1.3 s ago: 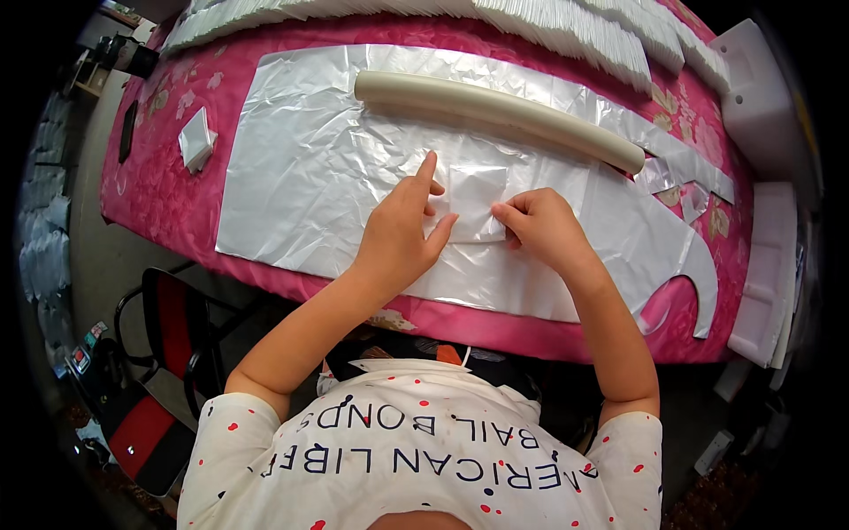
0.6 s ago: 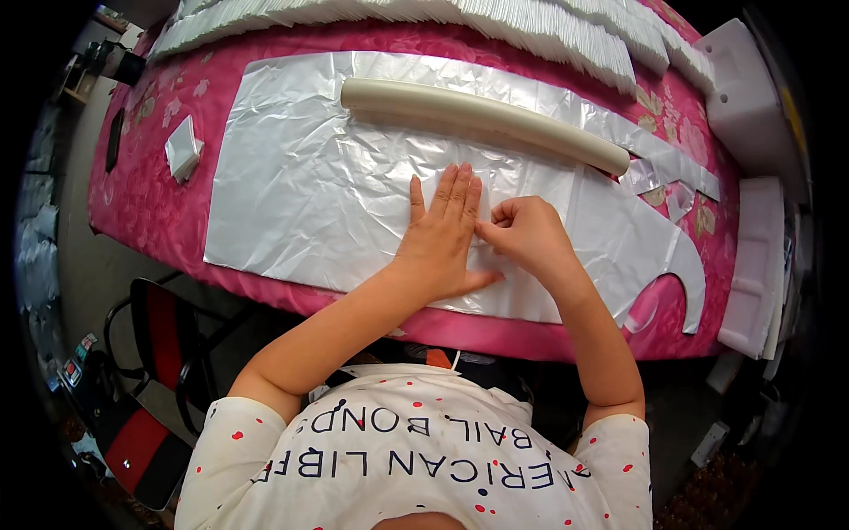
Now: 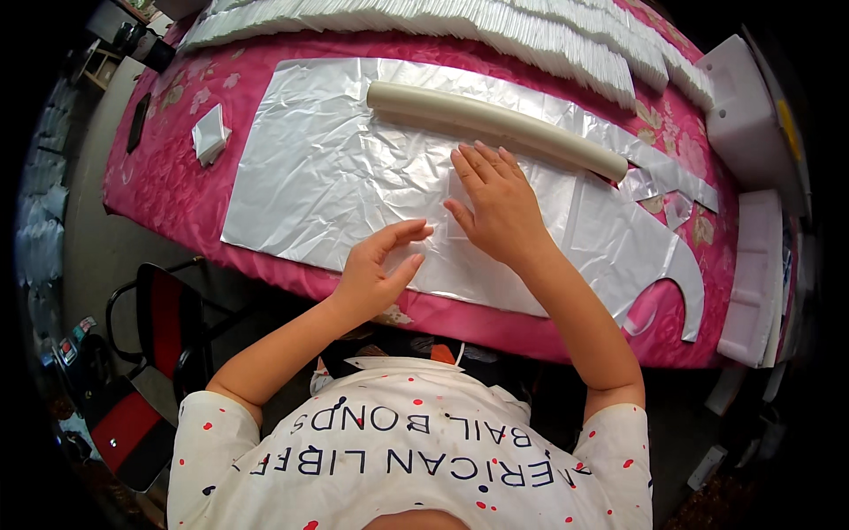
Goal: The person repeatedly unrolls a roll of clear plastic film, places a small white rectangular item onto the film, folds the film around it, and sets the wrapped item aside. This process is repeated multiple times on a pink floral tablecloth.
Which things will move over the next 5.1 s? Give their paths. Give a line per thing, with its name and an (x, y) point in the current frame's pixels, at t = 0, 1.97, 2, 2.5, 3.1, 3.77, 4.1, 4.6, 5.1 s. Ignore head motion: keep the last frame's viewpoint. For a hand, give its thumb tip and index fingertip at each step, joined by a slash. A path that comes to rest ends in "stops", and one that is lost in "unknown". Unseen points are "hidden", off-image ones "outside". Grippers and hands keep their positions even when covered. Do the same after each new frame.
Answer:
cream plastic pipe: (501, 122) (519, 210) (527, 203) (552, 239) stops
thin white plastic apron: (475, 212) (199, 186) stops
thin white plastic apron: (378, 185) (378, 185) (378, 185) (487, 196) (461, 206) (452, 189) (452, 187) (443, 182) (448, 180)
left hand: (420, 262)/(422, 223) (522, 262)/(539, 198) (529, 262)/(549, 200) (543, 300)/(564, 259) (380, 179)/(383, 180) (519, 241)/(536, 197) (517, 241)/(530, 194) (511, 242)/(525, 194) (518, 244)/(532, 194)
right hand: (450, 202)/(460, 156) (569, 276)/(588, 238) (584, 267)/(604, 233) (688, 294)/(689, 293) (550, 328)/(565, 315) (504, 347)/(516, 355) (560, 186)/(547, 226) (665, 147)/(662, 136) (486, 90)/(471, 69)

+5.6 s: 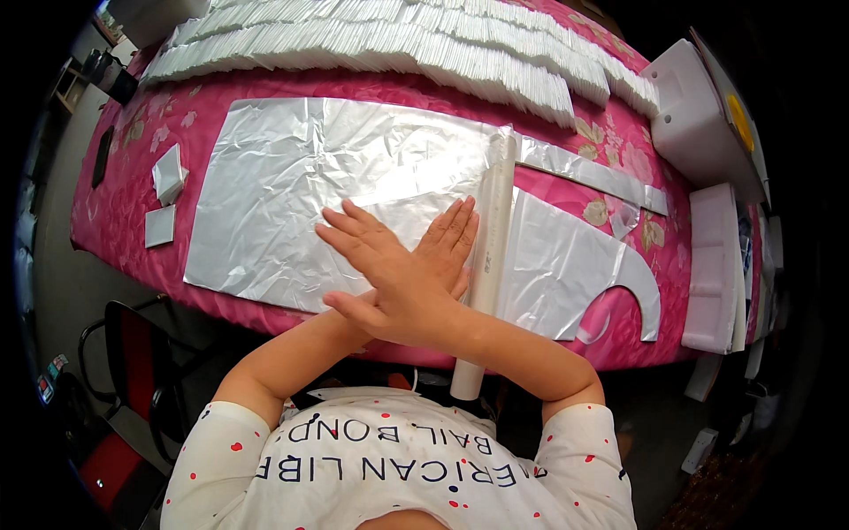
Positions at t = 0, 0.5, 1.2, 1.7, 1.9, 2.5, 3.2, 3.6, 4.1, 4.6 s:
cream plastic pipe: (490, 261) (478, 261) (265, 226) (234, 212) (266, 213) (399, 250) (387, 308) (414, 302) (409, 273) (421, 247)
thin white plastic apron: (378, 199) (377, 208) (273, 214) (244, 198) (275, 183) (415, 228) (411, 286) (532, 229) (444, 229) (440, 220)
left hand: (463, 268)/(475, 215) (446, 135)/(461, 159) (166, 287)/(192, 274) (243, 321)/(216, 286) (244, 337)/(285, 299) (362, 303)/(373, 314) (351, 360)/(358, 362) (312, 390)/(326, 379) (377, 286)/(390, 254) (408, 364)/(427, 303)
right hand: (334, 297)/(324, 227) (476, 307)/(476, 253) (275, 249)/(252, 210) (212, 201)/(222, 151) (242, 170)/(254, 156) (409, 194)/(419, 184) (484, 215)/(482, 222) (604, 179)/(601, 186) (497, 150)/(496, 156) (486, 147)/(497, 128)

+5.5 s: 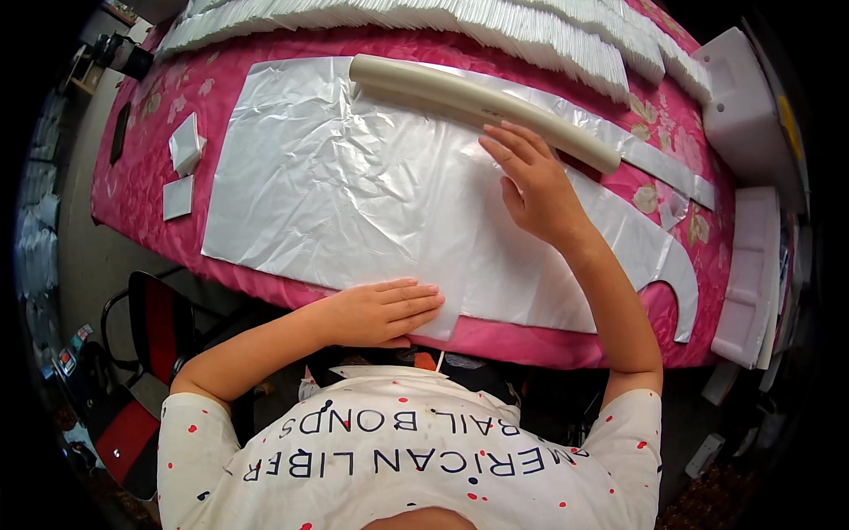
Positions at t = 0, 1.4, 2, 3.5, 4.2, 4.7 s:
thin white plastic apron: (454, 225) (468, 176) (469, 182) (467, 204) (443, 201) (349, 342)
left hand: (409, 341)/(435, 311) (457, 256)/(471, 197) (448, 232)/(462, 181) (465, 226)/(479, 174) (481, 260)/(467, 165) (353, 323)/(366, 320)
right hand: (511, 176)/(486, 138) (479, 198)/(481, 217) (489, 204)/(477, 175) (476, 203)/(485, 225) (509, 234)/(523, 223) (351, 242)/(372, 186)

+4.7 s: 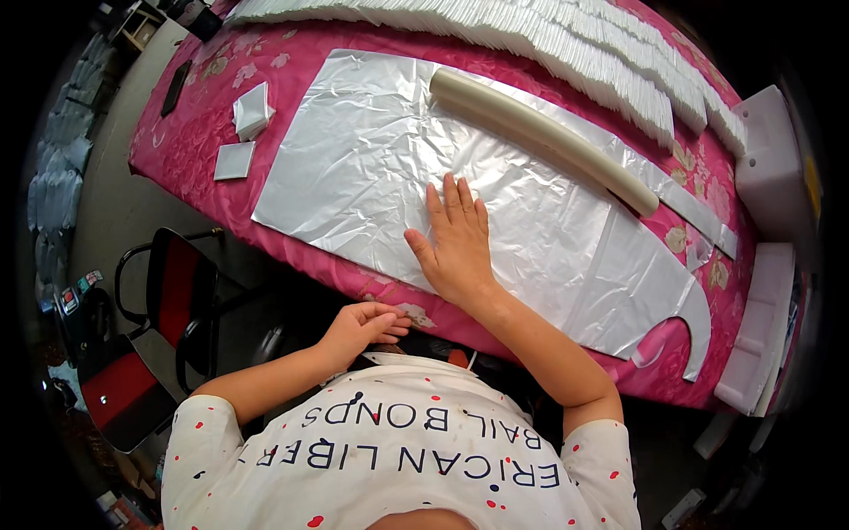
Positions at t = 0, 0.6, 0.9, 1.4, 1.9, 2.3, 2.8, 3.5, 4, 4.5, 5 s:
cream plastic pipe: (549, 134) (549, 134) (549, 134) (532, 207) (572, 251) (580, 254) (590, 261) (577, 265) stops
thin white plastic apron: (385, 331) (228, 164) (235, 161) stops
thin white plastic apron: (418, 179) (418, 179) (418, 179) (418, 179) (418, 179) (508, 193) (497, 215) (478, 201) (485, 196) (480, 198) (473, 186)
left hand: (391, 314)/(403, 313) (216, 162)/(220, 154) (220, 138)/(213, 123) (495, 260)/(514, 197) (566, 302)/(593, 258) (570, 306)/(595, 261) (506, 231)/(505, 229) (550, 267)/(568, 225) unknown
right hand: (407, 235)/(434, 186) (404, 283)/(429, 224) (453, 252)/(482, 190) (546, 278)/(565, 244) (693, 324)/(705, 313) (698, 331)/(701, 335) (536, 343)/(552, 321) (516, 365)/(532, 363) (601, 157)/(579, 170) (740, 194)/(736, 171) (369, 178)/(374, 148)

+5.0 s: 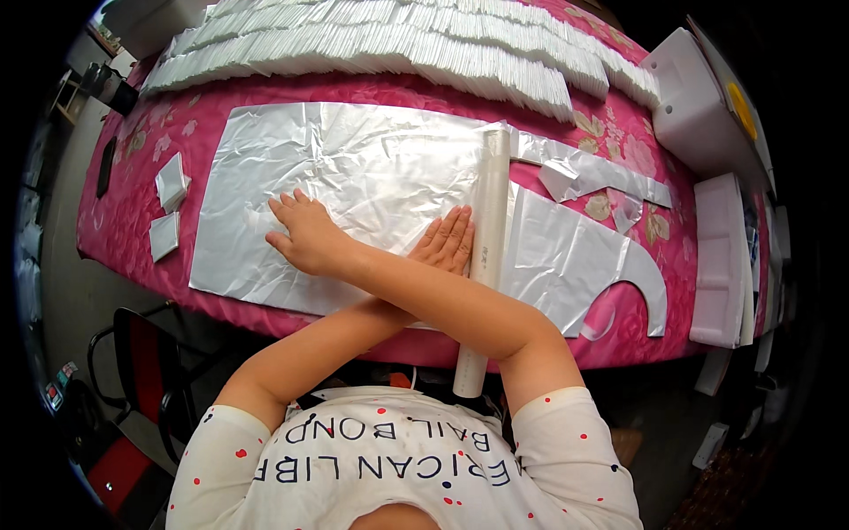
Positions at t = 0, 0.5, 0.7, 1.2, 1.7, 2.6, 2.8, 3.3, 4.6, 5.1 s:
cream plastic pipe: (487, 258) (487, 258) (457, 252) (276, 232) (230, 221) (393, 258) (376, 296) (367, 307) (430, 232) (472, 216)
thin white plastic apron: (378, 212) (372, 207) (362, 213) (299, 215) (247, 206) (406, 236) (401, 267) (390, 282) (452, 217) (426, 234)
left hand: (461, 269)/(472, 222) (455, 135)/(471, 150) (410, 122)/(429, 130) (183, 278)/(206, 263) (252, 329)/(217, 293) (355, 340)/(360, 320) (335, 361)/(349, 355) (321, 372)/(348, 367) (404, 359)/(421, 295) (434, 367)/(436, 309)
right hand: (275, 231)/(275, 202) (499, 299)/(504, 251) (446, 302)/(439, 244) (301, 260)/(282, 226) (213, 219)/(224, 165) (430, 164)/(439, 155) (472, 154)/(474, 151) (468, 186)/(471, 194) (495, 138)/(497, 136) (501, 245)/(493, 208)

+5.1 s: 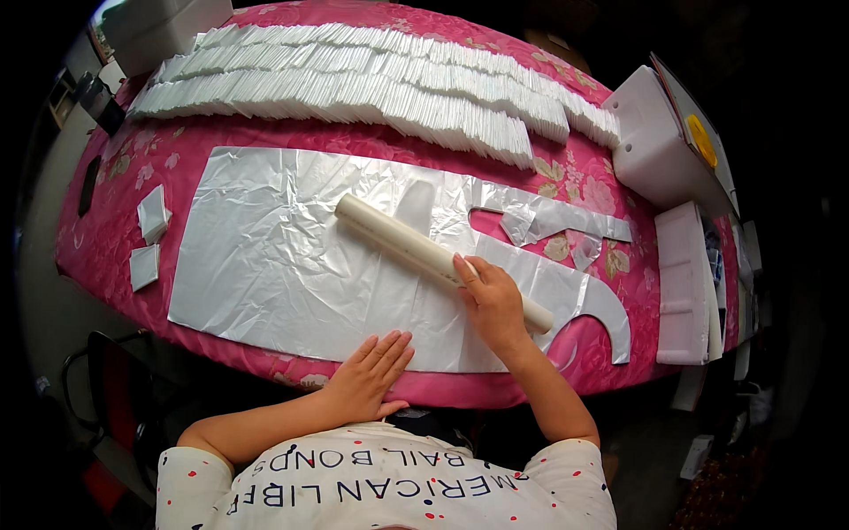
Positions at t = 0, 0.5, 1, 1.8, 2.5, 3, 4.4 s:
cream plastic pipe: (443, 262) (415, 315) (414, 204) stops
left hand: (407, 404)/(409, 349) (391, 402)/(409, 351) (374, 388)/(400, 371) (379, 323)/(386, 286) (399, 336)/(396, 279) (378, 316)/(399, 292) (417, 333)/(393, 259)
right hand: (470, 289)/(463, 256) (453, 329)/(438, 299) (447, 224)/(427, 196) (413, 315)/(414, 308) (412, 305)/(412, 267) (427, 297)/(409, 283) (412, 301)/(427, 308)

